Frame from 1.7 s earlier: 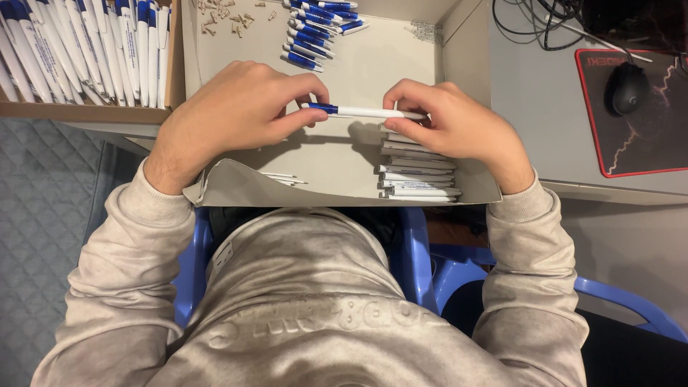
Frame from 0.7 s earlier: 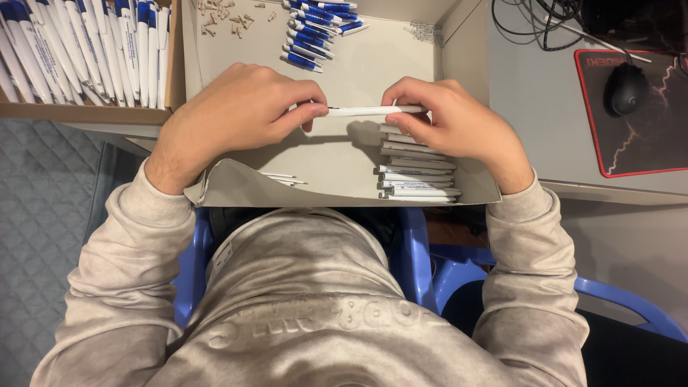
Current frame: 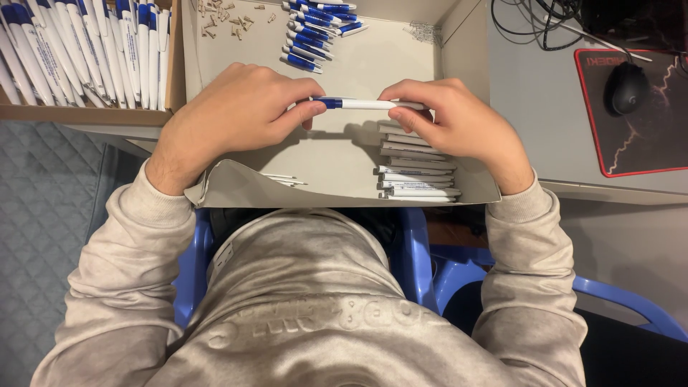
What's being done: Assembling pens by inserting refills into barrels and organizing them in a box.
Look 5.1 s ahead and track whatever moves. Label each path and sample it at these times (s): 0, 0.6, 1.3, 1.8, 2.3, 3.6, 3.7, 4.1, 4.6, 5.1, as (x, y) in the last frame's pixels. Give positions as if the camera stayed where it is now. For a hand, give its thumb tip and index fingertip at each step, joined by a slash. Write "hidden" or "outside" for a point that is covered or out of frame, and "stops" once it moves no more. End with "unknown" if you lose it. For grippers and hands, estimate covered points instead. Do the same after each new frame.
white pen barrel: (384, 104) (393, 89) (393, 89) (394, 92) (391, 94) (387, 112) (385, 111) (385, 115) (394, 123) (393, 124)
blue pen top with white clip: (327, 102) (320, 81) hidden hidden hidden hidden hidden hidden hidden hidden
thin white ink refill: hidden hidden hidden hidden hidden hidden hidden hidden (353, 125) (325, 127)
left hand: (318, 105)/(307, 115) (310, 94)/(309, 78) outside unknown
right hand: (392, 112)/(380, 108) (403, 101)/(397, 101) (405, 99)/(399, 103) (406, 103)/(400, 106) (403, 106)/(396, 106) (398, 116)/(383, 115) (399, 115)/(383, 114) (393, 120)/(384, 117) (391, 131)/(378, 129) (389, 130)/(379, 127)

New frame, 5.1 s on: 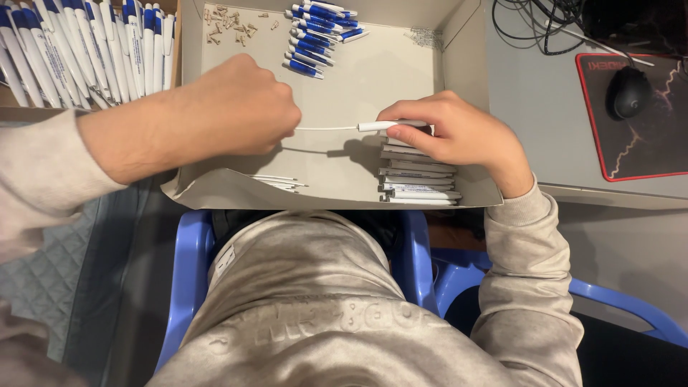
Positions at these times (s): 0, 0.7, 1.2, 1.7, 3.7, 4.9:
white pen barrel: (394, 126) (395, 126) (396, 129) (395, 128) (412, 129) (412, 129)
thin white ink refill: (327, 129) (292, 157) (279, 179) (279, 179) hidden hidden
small metal spring: hidden (354, 129) (354, 133) (354, 133) hidden (424, 50)
left hand: (276, 122)/(255, 127) (242, 135)/(224, 140) (231, 158)/(228, 155) (319, 138)/(298, 117) unknown
right hand: (390, 132)/(380, 129) (391, 132)/(381, 130) (389, 127)/(373, 132) (391, 136)/(380, 135) (416, 189)/(434, 184) (428, 171)/(426, 180)

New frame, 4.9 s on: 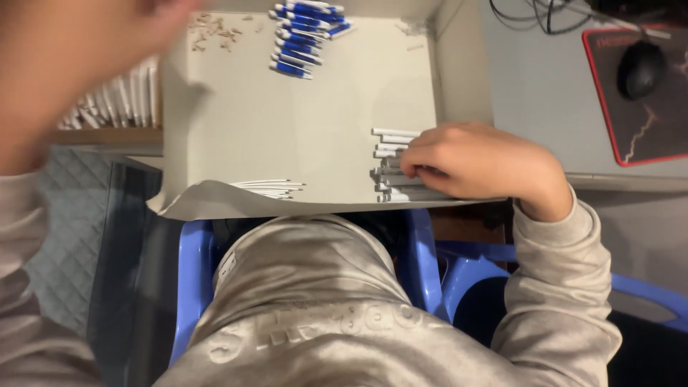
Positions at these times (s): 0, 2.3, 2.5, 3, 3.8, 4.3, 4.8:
white pen barrel: hidden hidden (326, 71) (343, 103) (353, 100) stops
blue pen top with white clip: hidden hidden (259, 65) (290, 89) (297, 99) stops
left hand: outside/(166, 24) (107, 3)/(93, 22) (275, 73)/(259, 54) (304, 98)/(286, 87) (289, 103)/(288, 95) (292, 116)/(295, 94) (294, 110)/(295, 98)
right hand: (421, 171)/(420, 180) (401, 82)/(402, 74) (379, 95)/(366, 66) (365, 117)/(358, 96) (375, 101)/(364, 105) (375, 102)/(371, 114) (378, 104)/(384, 126)

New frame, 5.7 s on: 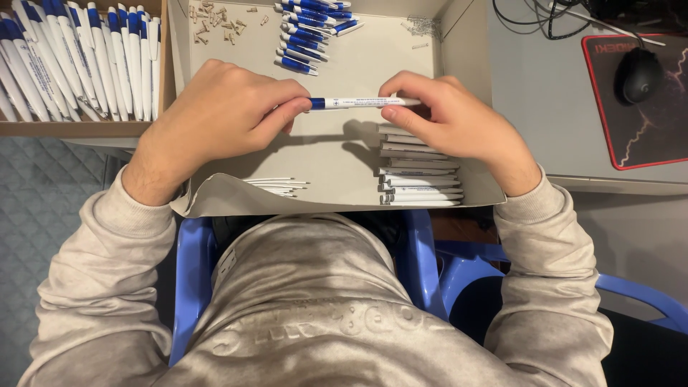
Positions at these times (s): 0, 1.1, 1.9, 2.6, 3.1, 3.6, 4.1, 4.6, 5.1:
left hand: (300, 101)/(290, 114) (306, 112)/(302, 104) (307, 111)/(303, 98) (306, 114)/(303, 102) (302, 107)/(301, 103) stops
right hand: (386, 111)/(384, 110) (385, 115)/(385, 122) (386, 114)/(385, 120) (387, 113)/(387, 124) (389, 107)/(385, 121) (384, 117)/(389, 114) (386, 115)/(392, 115) (391, 105)/(387, 122) (385, 119)/(390, 108)

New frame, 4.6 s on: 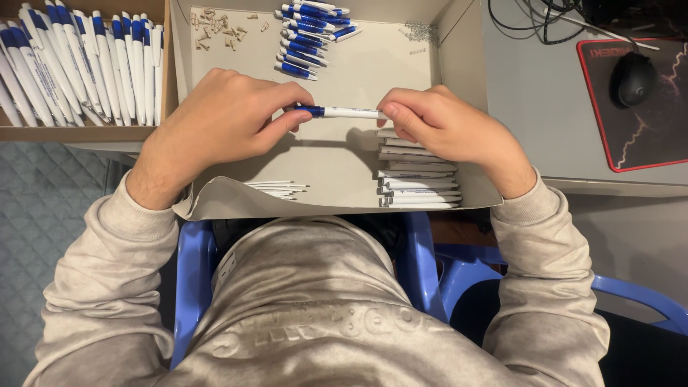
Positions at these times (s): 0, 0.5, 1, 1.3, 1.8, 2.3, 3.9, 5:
blue pen top with white clip: (308, 111) (309, 110) (310, 111) (310, 111) (311, 112) (312, 111) (301, 89) hidden
left hand: (303, 114)/(302, 107) (302, 113)/(300, 108) (302, 113)/(301, 108) (302, 113)/(301, 108) (304, 114)/(302, 110) (303, 115)/(302, 110) (290, 96)/(293, 72) unknown
right hand: (389, 108)/(385, 125) (383, 122)/(387, 111) (384, 121)/(385, 117) (383, 121)/(377, 113) (382, 130)/(388, 117) (382, 124)/(378, 125) (387, 118)/(386, 122) (387, 122)/(385, 123)

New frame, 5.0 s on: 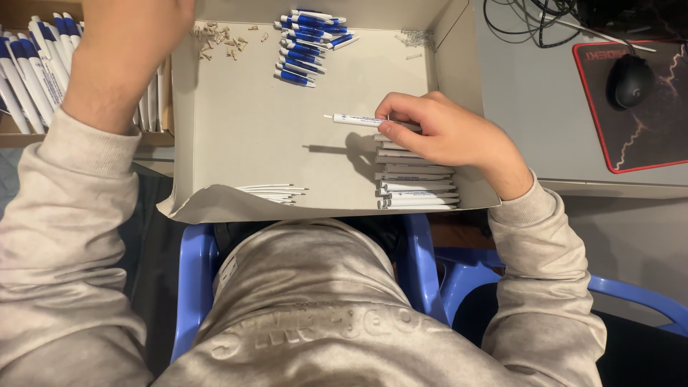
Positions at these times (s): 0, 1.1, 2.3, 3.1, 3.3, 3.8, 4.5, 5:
white pen barrel: (373, 123) (372, 123) (374, 128) (373, 128) (374, 127) (374, 128) (385, 145) (387, 137)
thin white ink refill: (328, 116) (327, 119) (328, 122) (327, 123) (328, 123) (328, 123) (352, 149) (329, 144)
right hand: (384, 127)/(382, 128) (383, 129)/(382, 129) (387, 128)/(382, 137) (387, 127)/(381, 135) (383, 132)/(382, 133) (382, 133)/(381, 132) (373, 149)/(363, 147) (381, 141)/(367, 144)

